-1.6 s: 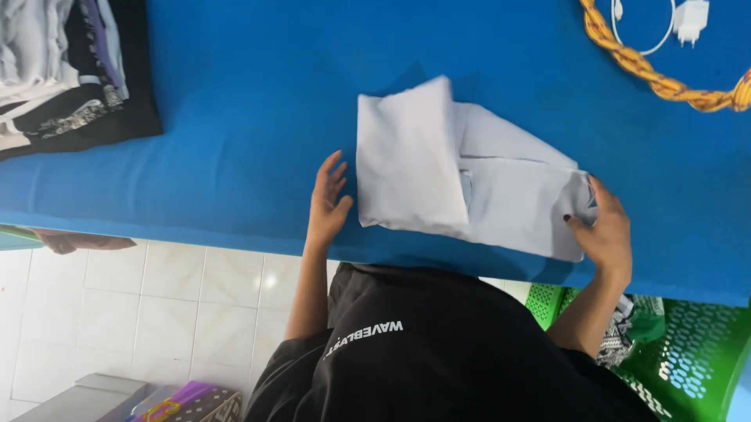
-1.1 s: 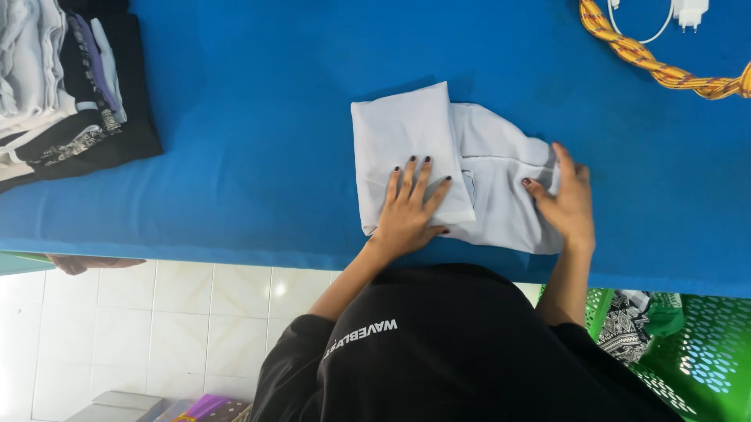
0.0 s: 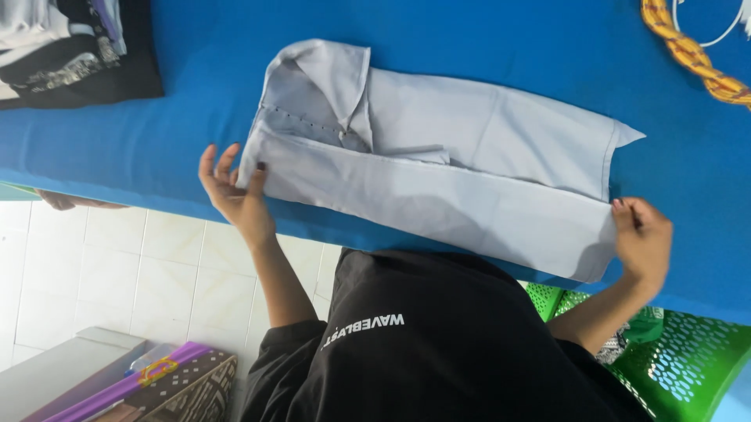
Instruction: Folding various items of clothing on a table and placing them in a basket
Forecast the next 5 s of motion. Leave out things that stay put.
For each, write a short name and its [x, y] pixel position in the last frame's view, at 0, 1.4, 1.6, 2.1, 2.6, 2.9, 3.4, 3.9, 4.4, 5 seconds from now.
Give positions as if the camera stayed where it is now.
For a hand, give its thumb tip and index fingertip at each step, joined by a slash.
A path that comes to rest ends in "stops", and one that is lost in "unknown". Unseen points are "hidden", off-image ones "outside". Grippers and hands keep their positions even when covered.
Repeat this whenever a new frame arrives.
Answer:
light gray blouse: [434, 164] [430, 157] [433, 157] [446, 161] [409, 165] [403, 153] [413, 142] [392, 118] [400, 99] [407, 73]
left hand: [260, 168]/[212, 149] [337, 189]/[330, 161] [380, 214]/[380, 164] [312, 196]/[326, 184] [190, 171]/[123, 151] [347, 160]/[370, 117] [241, 67]/outside [279, 67]/[260, 21] [317, 5]/outside outside
right hand: [619, 203]/[610, 213] [616, 168]/[631, 208] [638, 171]/[644, 207] [649, 177]/[667, 159] [625, 180]/[658, 142] [596, 180]/[626, 146] [671, 92]/[672, 82] [640, 41]/[684, 26] outside outside

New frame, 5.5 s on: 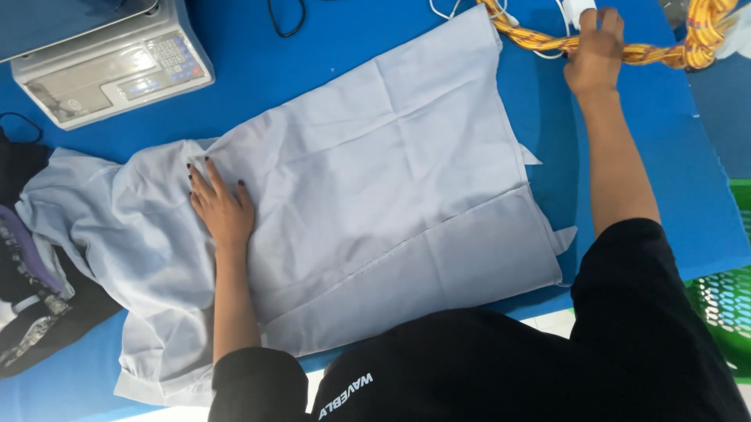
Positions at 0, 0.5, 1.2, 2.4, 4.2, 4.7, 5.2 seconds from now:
light gray blouse: [334, 211] [335, 240] [308, 287] [342, 277] hidden [375, 257] [378, 277]
left hand: [236, 184]/[207, 161] [434, 333]/[443, 292] [443, 322]/[434, 290] [446, 330]/[441, 298] unknown
right hand: [574, 49]/[586, 17] [546, 213]/[563, 201] [421, 362]/[399, 337] [562, 303]/[581, 264] unknown

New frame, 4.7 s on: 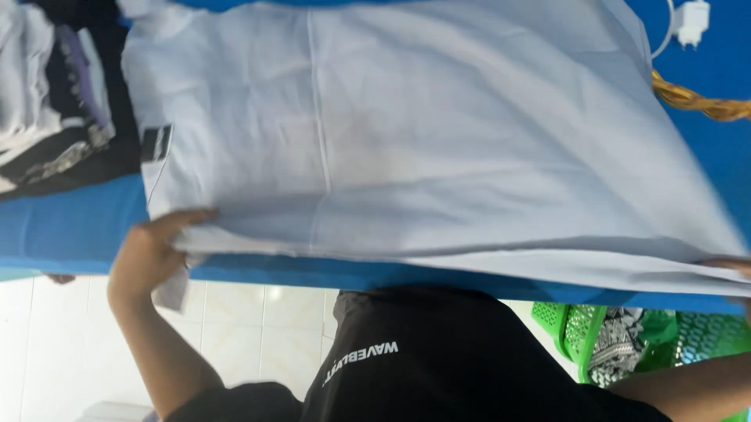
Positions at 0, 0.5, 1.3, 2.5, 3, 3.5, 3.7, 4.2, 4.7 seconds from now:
light gray blouse: [399, 141] [399, 154] [399, 101] [385, 108] [390, 117] [365, 101] [325, 107] [284, 143] [326, 150]
left hand: [188, 255]/[210, 214] [216, 110]/[209, 77] [218, 16]/outside outside outside [198, 47]/outside [167, 165]/[113, 143] [173, 300]/[155, 293] [245, 292]/[205, 249]
right hand: [710, 294]/[702, 265] [642, 87]/[622, 89] outside outside outside outside [434, 56]/[426, 22] [330, 224]/[312, 205] [238, 270]/[236, 245]

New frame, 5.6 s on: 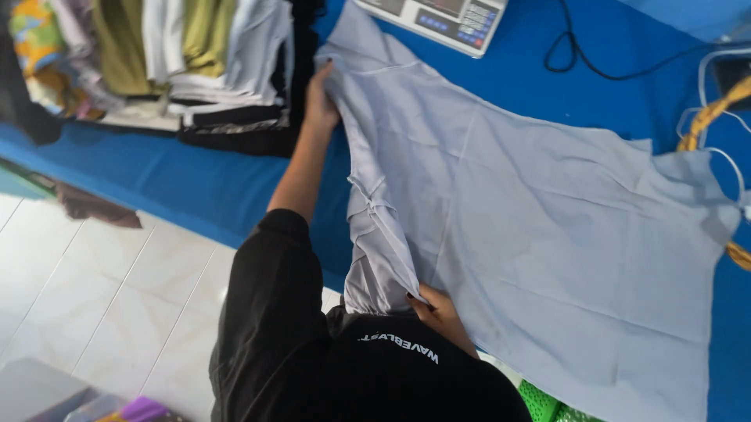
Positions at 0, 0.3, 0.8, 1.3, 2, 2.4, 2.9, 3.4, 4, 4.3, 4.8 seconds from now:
light gray blouse: [516, 223] [530, 231] [568, 258] [560, 256] [531, 254] [534, 250] [531, 247] [520, 246] [535, 249] [524, 230] [506, 212]
left hand: [335, 66]/[335, 62] [381, 13]/[379, 9] [572, 138]/[602, 106] [432, 291]/[466, 263] [398, 290]/[398, 257] [380, 294]/[399, 279] [381, 271]/[380, 233] [354, 279]/[377, 267] [373, 273]/[384, 245] [379, 231]/[381, 222] [372, 219]/[378, 236]
right hand: [408, 296]/[407, 303] [455, 312]/[447, 302] [501, 346]/[498, 333] [511, 352]/[499, 335] [486, 280]/[493, 261] [504, 358]/[479, 351] [501, 274]/[503, 257] [504, 328]/[505, 297] [523, 308]/[514, 286] [545, 203]/[546, 183] [519, 78]/[541, 62]

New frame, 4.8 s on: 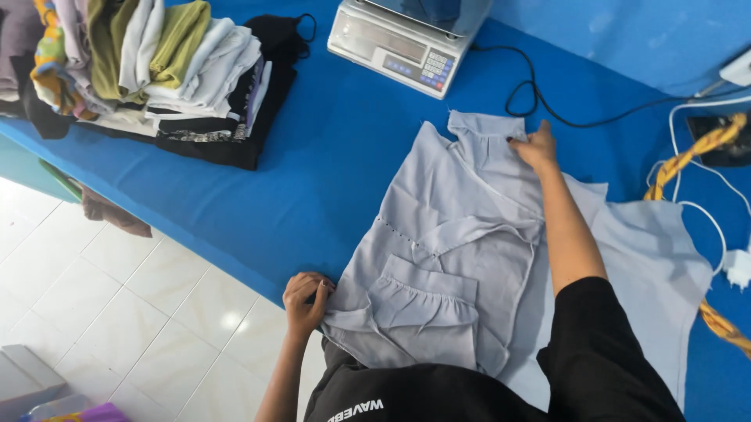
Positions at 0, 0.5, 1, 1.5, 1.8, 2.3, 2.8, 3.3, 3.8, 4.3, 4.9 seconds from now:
light gray blouse: [505, 270] [508, 266] [467, 267] [433, 275] [425, 280] [419, 285] [416, 265] [417, 235] [407, 209] [408, 263] [390, 284]
left hand: [325, 277]/[332, 294] [325, 278]/[327, 294] [309, 298]/[299, 282] [266, 325]/[265, 299] [258, 344]/[260, 330] [241, 333]/[249, 328] [250, 314]/[269, 301] [218, 263]/[234, 252] [230, 248]/[232, 220] [265, 250]/[276, 230] [160, 277]/[193, 262]
right hand: [513, 139]/[537, 125] [523, 219]/[501, 215] [411, 129]/[415, 118] [389, 138]/[391, 137] [392, 140]/[393, 142] [382, 136]/[386, 141] [384, 116]/[389, 122] [362, 82]/[368, 86] [315, 106]/[325, 87] [448, 316]/[481, 304] outside

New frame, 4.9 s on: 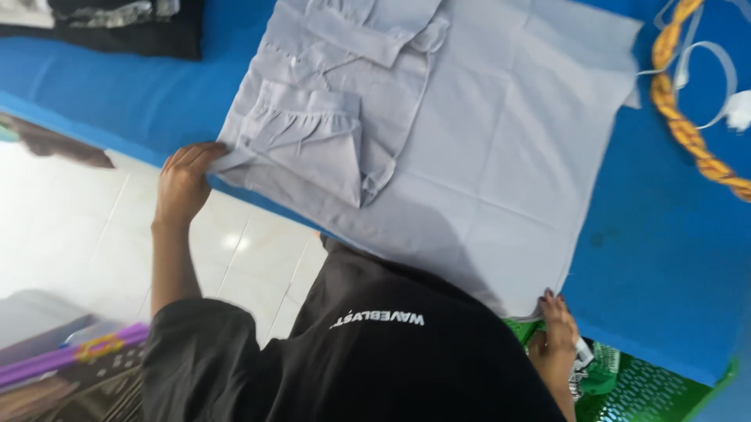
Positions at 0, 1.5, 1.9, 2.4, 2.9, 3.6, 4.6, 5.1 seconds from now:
light gray blouse: [440, 141] [433, 62] [434, 63] [432, 87] [421, 138] [425, 109] [427, 120] [417, 135]
left hand: [194, 177]/[224, 154] [246, 48]/[243, 47] [244, 57]/[229, 59] [238, 90]/[226, 65] [227, 132]/[203, 100] [303, 113]/[295, 84] outside [230, 36]/[233, 35]
right hand: [547, 333]/[542, 300] [599, 160]/[602, 155] [567, 177]/[593, 180] [569, 203]/[600, 195] [549, 254]/[593, 251] [487, 150]/[507, 126] [589, 39]/[591, 30] [625, 175]/[621, 163]

